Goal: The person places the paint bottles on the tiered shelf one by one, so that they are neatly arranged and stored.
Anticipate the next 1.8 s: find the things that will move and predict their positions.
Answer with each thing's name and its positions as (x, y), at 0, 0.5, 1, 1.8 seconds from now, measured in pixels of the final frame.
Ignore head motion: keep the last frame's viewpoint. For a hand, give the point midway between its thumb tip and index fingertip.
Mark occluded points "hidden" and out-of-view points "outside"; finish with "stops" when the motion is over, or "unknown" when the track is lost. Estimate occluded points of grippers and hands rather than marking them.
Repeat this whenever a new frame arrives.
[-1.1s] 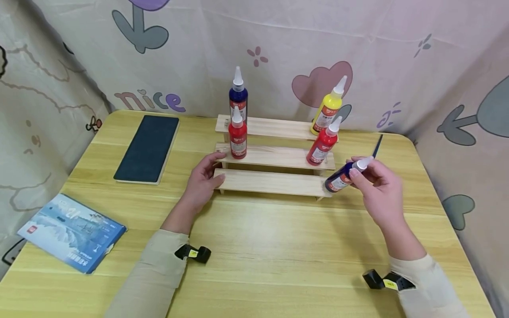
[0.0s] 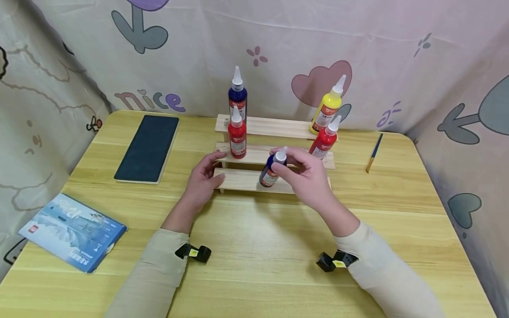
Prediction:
small dark blue paint bottle: (271, 170) (251, 168) (241, 168) (235, 167)
right hand: (269, 159) (243, 158) (231, 158) (225, 158)

